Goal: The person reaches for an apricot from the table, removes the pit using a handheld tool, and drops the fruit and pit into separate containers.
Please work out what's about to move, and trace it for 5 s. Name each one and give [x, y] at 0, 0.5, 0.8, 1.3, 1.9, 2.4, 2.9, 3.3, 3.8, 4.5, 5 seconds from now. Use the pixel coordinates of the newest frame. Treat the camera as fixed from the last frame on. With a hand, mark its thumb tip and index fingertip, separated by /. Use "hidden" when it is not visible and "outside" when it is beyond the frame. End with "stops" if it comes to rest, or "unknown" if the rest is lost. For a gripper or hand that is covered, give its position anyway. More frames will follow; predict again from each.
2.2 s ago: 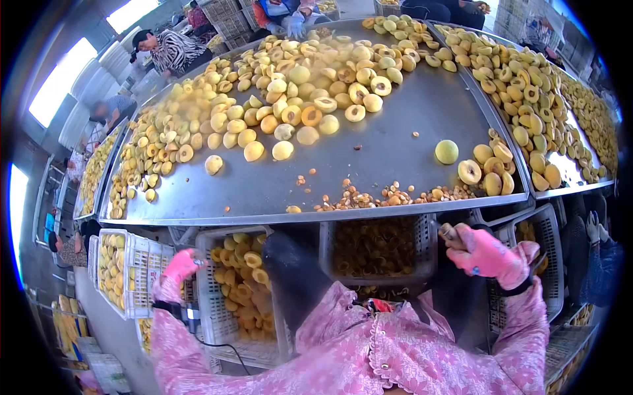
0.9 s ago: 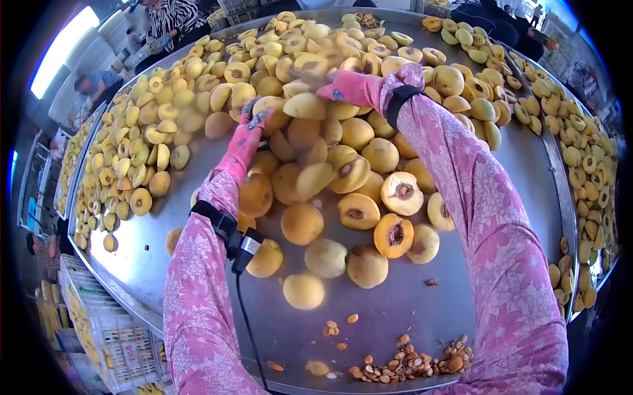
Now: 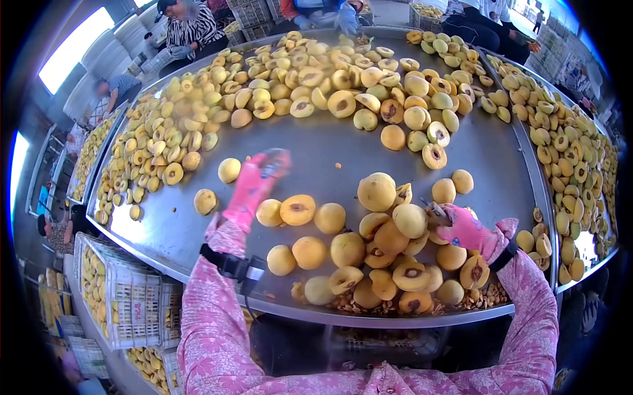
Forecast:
wooden-handled pitting tool: [437, 213] [480, 256] [472, 303] [453, 361] [435, 377] [416, 391] [403, 391] [400, 382] [391, 382] [389, 393] [387, 381]
yellow apricot half: [229, 171] [292, 158] [367, 188] [389, 310] [387, 356] [392, 369] [385, 370] [383, 360] [378, 352] [381, 350] hidden
left hand: [285, 166]/[283, 152] [294, 170]/[282, 146] [371, 210]/[363, 173] [383, 329]/[419, 311] [392, 371]/[407, 361] [400, 387]/[412, 373] [405, 381]/[409, 375] [403, 374]/[400, 364] [392, 365]/[389, 356] [387, 361]/[391, 352] [244, 312]/[227, 298]
right hand: [438, 231]/[435, 214] [467, 273]/[463, 256] [465, 327]/[467, 301] [443, 383]/[447, 360] [429, 391]/[436, 379] outside/[420, 394] outside/[408, 394] outside/[404, 387] outside/[391, 391] outside [382, 394]/[390, 383]

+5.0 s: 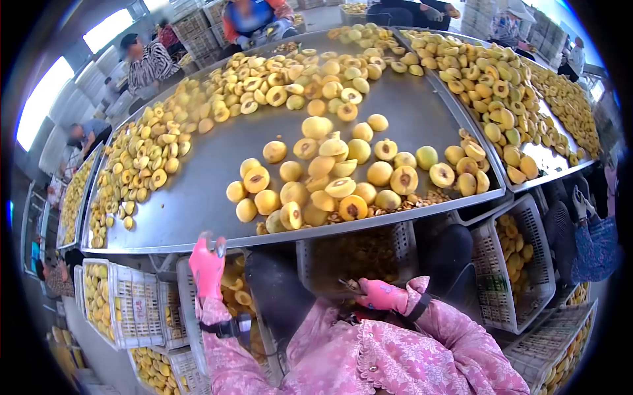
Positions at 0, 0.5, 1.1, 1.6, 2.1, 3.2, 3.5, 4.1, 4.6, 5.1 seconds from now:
wooden-handled pitting tool: [353, 287] [357, 276] [365, 277] [355, 271] [359, 272] [357, 269] [352, 267] [357, 273] [362, 288] [359, 285]
yellow apricot half: [246, 210] [246, 210] [270, 231] [334, 264] [345, 269] [350, 262] [347, 260] [351, 260] [260, 264] hidden
left hand: [220, 239]/[207, 234] [237, 216]/[230, 204] [248, 215]/[278, 213] [321, 245]/[337, 239] [338, 247]/[353, 249] [341, 250]/[346, 249] [337, 248]/[342, 248] [338, 247]/[347, 243] [248, 247]/[250, 242] [237, 182]/[227, 177]
right hand: [352, 302]/[359, 292] [358, 291]/[362, 285] [364, 292]/[368, 286] [356, 287]/[362, 278] [364, 287]/[369, 277] [366, 266]/[363, 289] [357, 270]/[359, 280] [355, 287]/[363, 287] [368, 302]/[369, 297] [364, 295]/[367, 287]

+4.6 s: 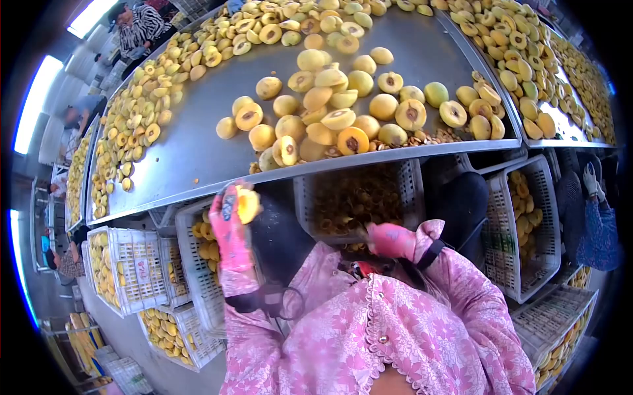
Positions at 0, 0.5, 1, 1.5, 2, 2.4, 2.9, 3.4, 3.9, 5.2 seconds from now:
wooden-handled pitting tool: [363, 232] [360, 229] [330, 195] [350, 201] [352, 204] [349, 213] [351, 218] [348, 223] [341, 220] [348, 227]
yellow apricot half: [226, 127] [228, 128] [265, 165] [328, 188] [333, 194] [336, 200] [339, 205] [339, 203] [335, 200] [227, 217]
left hand: [232, 186]/[237, 182] [229, 122]/[219, 118] [239, 148]/[271, 139] [305, 173]/[321, 160] [320, 185]/[327, 168] [328, 185]/[337, 175] [343, 196]/[340, 187] [338, 194]/[339, 184] [333, 190]/[335, 181] [214, 207]/[217, 199]
right hand: [370, 248]/[370, 244] [366, 241]/[369, 232] [331, 213]/[333, 202] [347, 223]/[354, 205] [349, 227]/[355, 203] [353, 234]/[356, 218] [358, 235]/[361, 224] [348, 241]/[358, 248] [339, 238]/[348, 243] [351, 243]/[351, 238]

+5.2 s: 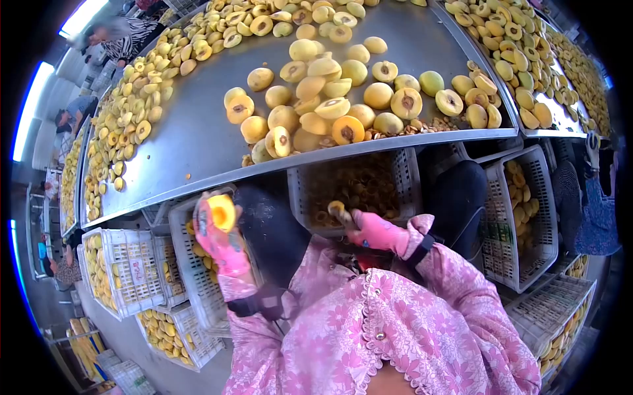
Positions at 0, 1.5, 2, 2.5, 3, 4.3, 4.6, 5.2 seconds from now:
wooden-handled pitting tool: [345, 218] [380, 162] [364, 192] [373, 187] [374, 213] [360, 213] [362, 215] [359, 220]
yellow apricot half: [254, 129] [315, 201] [340, 205] [350, 202] [347, 198] [352, 197] [353, 197] [355, 204]
left hand: [206, 202]/[209, 194] [293, 184]/[315, 174] [321, 194]/[336, 178] [343, 202]/[340, 174] [329, 185]/[343, 178] [351, 186]/[347, 181] [355, 185]/[353, 180] [359, 193]/[361, 189]
right hand: [348, 235]/[349, 230] [370, 171]/[368, 169] [350, 211]/[360, 198] [357, 208]/[364, 181] [371, 234]/[376, 222] [357, 229]/[358, 219] [361, 234]/[365, 238] [358, 237]/[366, 242]

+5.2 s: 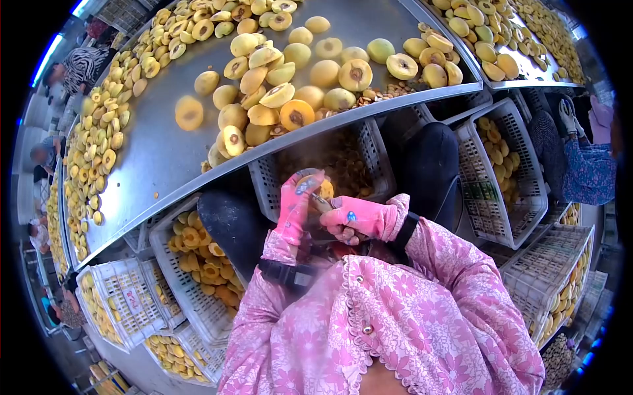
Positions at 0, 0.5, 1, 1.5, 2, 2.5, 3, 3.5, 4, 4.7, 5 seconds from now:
wooden-handled pitting tool: [321, 204] [339, 178] [326, 185] [313, 160] [311, 126] [327, 142] [336, 180] [332, 181] [325, 189] [315, 182] [313, 184]
yellow apricot half: [316, 189] [302, 183] [163, 234] hidden hidden hidden hidden hidden hidden hidden hidden
orange-yellow apricot half: [189, 115] [189, 115] [189, 115] [198, 111] [287, 151] [321, 176] [307, 169] [312, 173] [307, 181] [305, 173] [301, 174]
left hand: [319, 177]/[321, 173] [286, 167]/[294, 163] [156, 192]/[149, 193] [202, 102]/[197, 105] [294, 143]/[280, 127] [311, 158]/[313, 148] [290, 156]/[294, 143] [295, 157]/[300, 147] [305, 164]/[303, 158] [288, 160]/[290, 159] [288, 163]/[290, 162]
right hand: [323, 223]/[333, 226] [335, 194]/[340, 196] [323, 200]/[330, 202] [309, 178]/[314, 175] [302, 146]/[307, 139] [331, 160]/[335, 161] [339, 202]/[338, 190] [336, 201]/[344, 194] [330, 208]/[334, 209] [327, 193]/[329, 193] [320, 183]/[317, 203]

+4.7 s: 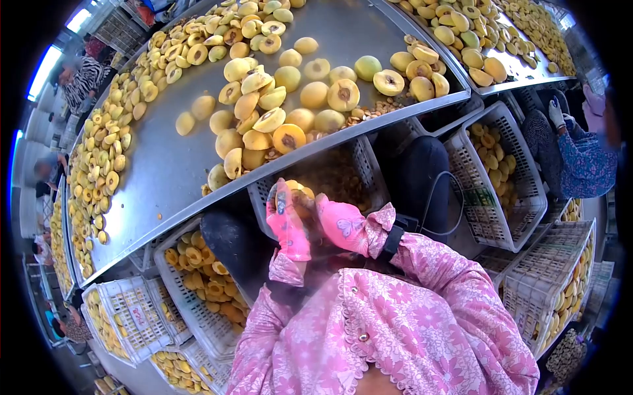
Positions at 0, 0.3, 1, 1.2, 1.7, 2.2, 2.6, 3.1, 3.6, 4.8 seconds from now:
wooden-handled pitting tool: [309, 202] [306, 204] [305, 207] [306, 209] [317, 211] [312, 211] [327, 209] [321, 208] [300, 205] [321, 191]
orange-yellow apricot half: [298, 195] [295, 195] [294, 198] [295, 198] [305, 199] [302, 193] [227, 218] hidden hidden hidden
yellow apricot half: [233, 163] [233, 163] [233, 163] [233, 163] [233, 163] [233, 163] [233, 163] [230, 153] [267, 190] [298, 188]
left hand: [281, 184]/[284, 182] [282, 186]/[284, 184] [286, 188]/[284, 186] [291, 187]/[288, 184] [307, 191]/[303, 187] [285, 185]/[298, 179] [236, 208]/[223, 198] [237, 152]/[226, 140] [238, 179]/[258, 169] [288, 183]/[291, 171]
right hand: [320, 213]/[322, 212] [312, 204]/[311, 222] [312, 211]/[319, 216] [310, 225]/[312, 220] [321, 226]/[326, 231] [315, 227]/[321, 228] [328, 225]/[333, 223] [321, 225]/[324, 221] [305, 226]/[308, 214] [310, 214]/[317, 195]

